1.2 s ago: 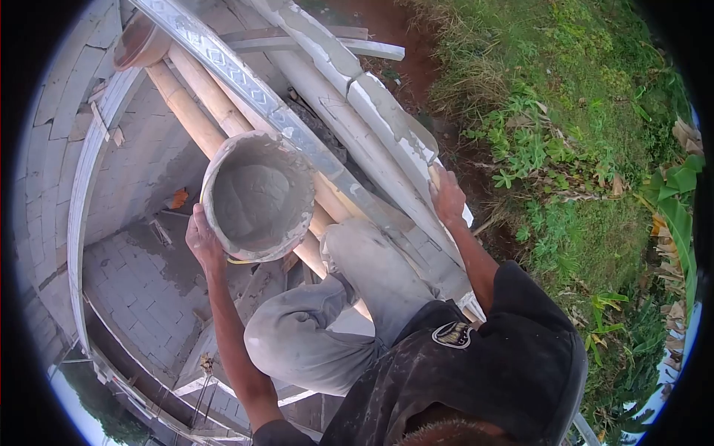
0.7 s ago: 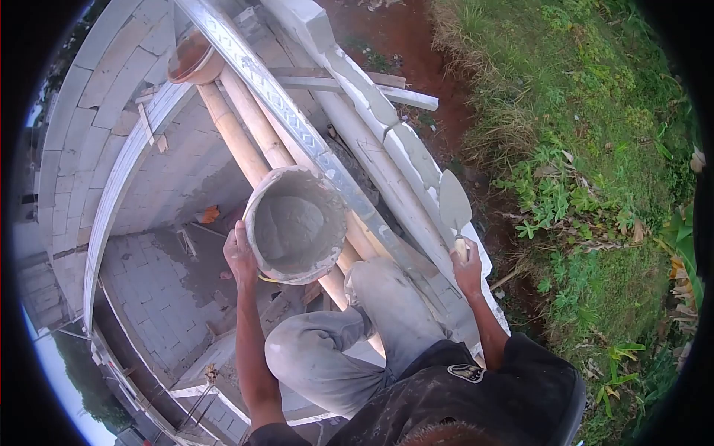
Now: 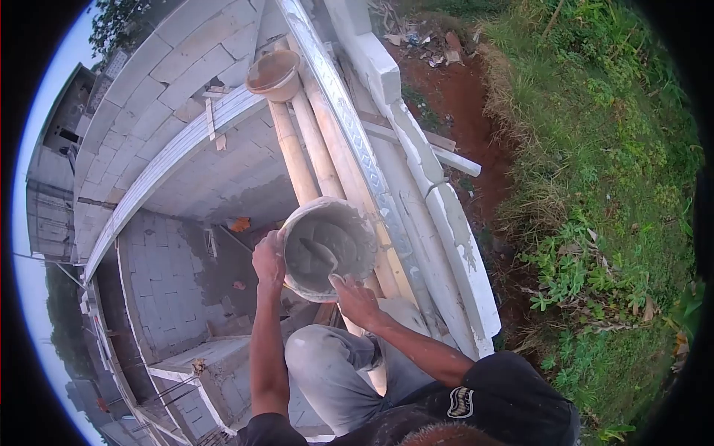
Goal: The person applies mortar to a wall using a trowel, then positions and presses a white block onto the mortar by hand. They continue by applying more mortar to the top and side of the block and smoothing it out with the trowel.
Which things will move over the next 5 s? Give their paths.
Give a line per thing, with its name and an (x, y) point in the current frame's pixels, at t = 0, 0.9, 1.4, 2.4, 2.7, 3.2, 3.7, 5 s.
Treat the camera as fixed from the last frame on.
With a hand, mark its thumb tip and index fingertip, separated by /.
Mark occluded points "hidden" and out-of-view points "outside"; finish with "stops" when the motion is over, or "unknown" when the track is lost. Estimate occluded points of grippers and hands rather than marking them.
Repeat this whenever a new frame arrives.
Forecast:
gray mortar-coated bucket: (327, 250) (313, 202) (317, 186) (321, 188) (320, 191) (324, 191) (325, 193) (318, 184)
wooden-handled trowel: (325, 260) (405, 206) (434, 175) (358, 179) (341, 173) (333, 190) (336, 206) (412, 85)
left hand: (282, 231)/(279, 238) (263, 182)/(277, 192) (270, 176)/(278, 186) (281, 182)/(288, 190) (285, 190)/(293, 197) (284, 190)/(292, 198) (285, 193)/(295, 200) (272, 184)/(283, 195)
right hand: (343, 296)/(336, 276) (426, 287)/(416, 275) (433, 214)/(437, 222) (387, 168)/(391, 163) (366, 160)/(357, 153) (359, 180)/(348, 175) (364, 194)/(352, 192) (435, 105)/(439, 95)

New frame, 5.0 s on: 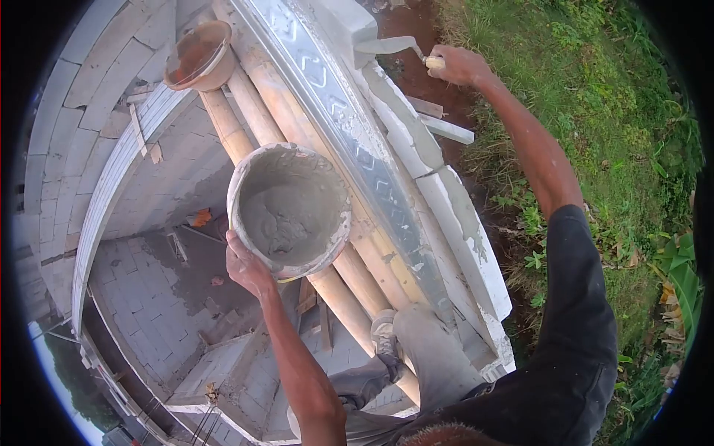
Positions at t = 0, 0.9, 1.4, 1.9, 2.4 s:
wooden-handled trowel: (397, 46) (365, 47) outside outside (333, 183)
left hand: (229, 233)/(246, 237) (241, 226)/(260, 230) (244, 227)/(262, 229) (242, 231)/(260, 231) (242, 253)/(241, 247)
right hand: (433, 73)/(435, 58) (381, 48)/(380, 43) (408, 0)/(408, 1) outside (372, 201)/(357, 182)

